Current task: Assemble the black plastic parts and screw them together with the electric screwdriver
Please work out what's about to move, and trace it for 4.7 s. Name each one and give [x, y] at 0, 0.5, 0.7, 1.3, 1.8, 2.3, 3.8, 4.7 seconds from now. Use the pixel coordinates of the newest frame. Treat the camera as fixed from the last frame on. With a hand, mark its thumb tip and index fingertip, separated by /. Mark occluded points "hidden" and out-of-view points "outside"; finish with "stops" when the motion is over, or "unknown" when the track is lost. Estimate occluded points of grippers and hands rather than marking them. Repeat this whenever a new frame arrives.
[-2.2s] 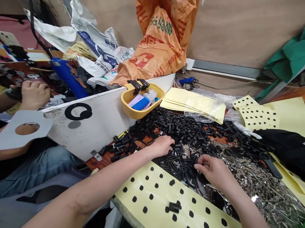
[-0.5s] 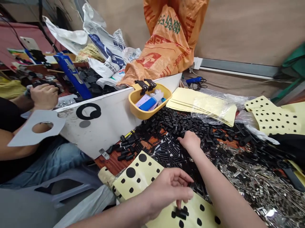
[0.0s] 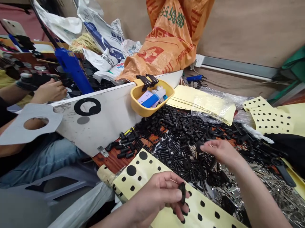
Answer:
round black plastic disc: [183, 193] [200, 196] [210, 212] outside outside outside outside outside
left hand: [187, 195]/[184, 185] [198, 191]/[206, 189] [209, 209]/[217, 204] outside outside outside outside outside
right hand: [199, 147]/[204, 151] [230, 188]/[223, 185] outside/[239, 222] outside outside outside outside outside

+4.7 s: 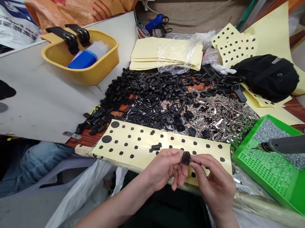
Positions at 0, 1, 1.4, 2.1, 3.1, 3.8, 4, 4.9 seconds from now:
round black plastic disc: [186, 158] [191, 157] [190, 157] [192, 159] [191, 160] [190, 158] [190, 155] [188, 155]
thin silver metal strip: [191, 160] [191, 159] [191, 160] [192, 161] [192, 162] [187, 157] [186, 155] [183, 155]
left hand: [187, 152]/[188, 165] [194, 162]/[196, 160] [195, 167]/[196, 153] [195, 170]/[198, 154] [193, 170]/[199, 155] [191, 166]/[196, 154] [192, 165]/[195, 152] [189, 163]/[192, 151]
right hand: [193, 162]/[191, 160] [197, 164]/[198, 163] [197, 165]/[198, 163] [197, 165]/[198, 165] [196, 164]/[197, 171] [196, 161]/[196, 168] [197, 159]/[196, 164] [195, 157]/[195, 161]

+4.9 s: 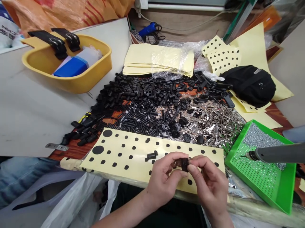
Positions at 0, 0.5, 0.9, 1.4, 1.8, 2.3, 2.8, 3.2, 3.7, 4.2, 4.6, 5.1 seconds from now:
round black plastic disc: [185, 165] [191, 165] [190, 169] [190, 167] [181, 163] [172, 159] [169, 162] [169, 164] [168, 165] [172, 166] [171, 167] [174, 168]
thin silver metal strip: [180, 165] [195, 166] [193, 172] [194, 169] [181, 167] [167, 160] hidden hidden hidden hidden hidden [177, 167]
short black plastic sleeve: [152, 156] [152, 156] [152, 156] [152, 156] [152, 156] [158, 158] [163, 163] [163, 167] [163, 166] [167, 168] [165, 165] [168, 166]
left hand: [186, 173]/[189, 160] [186, 159]/[188, 167] [190, 163]/[183, 172] [190, 165]/[186, 173] [176, 169]/[175, 175] [161, 163]/[159, 156] [165, 167]/[165, 163] [164, 169]/[168, 170] [165, 172]/[165, 166] [165, 169]/[167, 172] [167, 169]/[166, 165] [168, 170]/[167, 166]
right hand: [192, 166]/[191, 170] [197, 169]/[196, 173] [196, 172]/[196, 173] [197, 172]/[196, 171] unknown

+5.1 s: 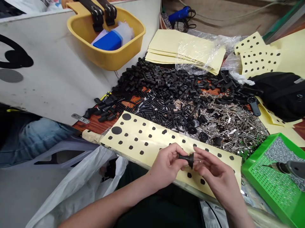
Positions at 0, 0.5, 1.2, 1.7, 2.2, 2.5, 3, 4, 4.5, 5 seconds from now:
round black plastic disc: [192, 161] [192, 164] [189, 159] [192, 161] [216, 142] [229, 136] [226, 140] [200, 144] [197, 143] [202, 149]
thin silver metal strip: [196, 161] [197, 165] [194, 160] [196, 163] hidden hidden hidden hidden hidden [204, 154]
short black plastic sleeve: [184, 158] [185, 159] [182, 156] [184, 158] [208, 142] [220, 130] [214, 136] [194, 142] [192, 141] hidden
black plastic lever handle: hidden hidden hidden hidden hidden hidden [198, 132] [188, 146] [187, 147] [191, 152]
left hand: [186, 161]/[185, 158] [188, 165]/[186, 160] [185, 162]/[182, 156] [189, 162]/[184, 158] [214, 135]/[207, 136] [201, 109]/[202, 106] [212, 123]/[202, 119] [196, 149]/[195, 140] [195, 148]/[193, 136] [199, 154]/[204, 143]

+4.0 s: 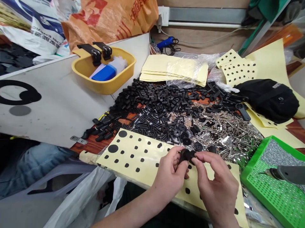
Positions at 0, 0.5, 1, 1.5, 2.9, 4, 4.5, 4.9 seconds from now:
round black plastic disc: [192, 156] [189, 155] [193, 161] [194, 164] [196, 173] [199, 164] [210, 175] [208, 170]
thin silver metal strip: hidden hidden [196, 166] [198, 170] [195, 178] [196, 161] hidden hidden
black plastic lever handle: [181, 159] [181, 160] [183, 164] [186, 167] [196, 169] [192, 180] hidden hidden
gray electric screwdriver: [291, 174] [291, 174] [291, 174] [291, 174] [291, 174] [291, 174] outside outside
left hand: [188, 161]/[187, 152] [188, 160]/[186, 148] [191, 166]/[195, 155] [192, 168]/[198, 160] [197, 178]/[198, 165] [198, 166]/[206, 171] [217, 179]/[208, 168] [215, 172]/[207, 165]
right hand: [198, 158]/[195, 157] [195, 157]/[191, 156] [198, 161]/[193, 154] [198, 160]/[193, 158] [203, 178]/[204, 174] [223, 185]/[216, 187] unknown

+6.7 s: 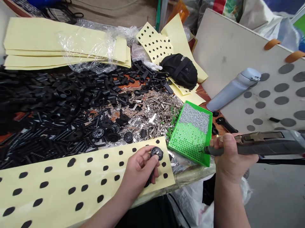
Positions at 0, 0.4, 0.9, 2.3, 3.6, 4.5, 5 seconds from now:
round black plastic disc: [157, 153] [157, 153] [157, 153] [152, 158] [156, 155] stops
black plastic lever handle: [149, 179] [149, 179] [149, 179] [144, 186] hidden hidden hidden
gray electric screwdriver: [258, 146] [258, 145] [257, 146] [226, 155] [257, 145] [227, 127] [229, 131]
left hand: [160, 155]/[158, 150] [160, 155]/[157, 150] [159, 154]/[157, 149] [155, 159]/[155, 153] [159, 157]/[156, 151] stops
right hand: [224, 133]/[231, 141] [224, 134]/[231, 141] [224, 134]/[231, 141] [203, 159]/[202, 157] [247, 146]/[227, 140] [195, 121]/[202, 126] [201, 123]/[206, 129]

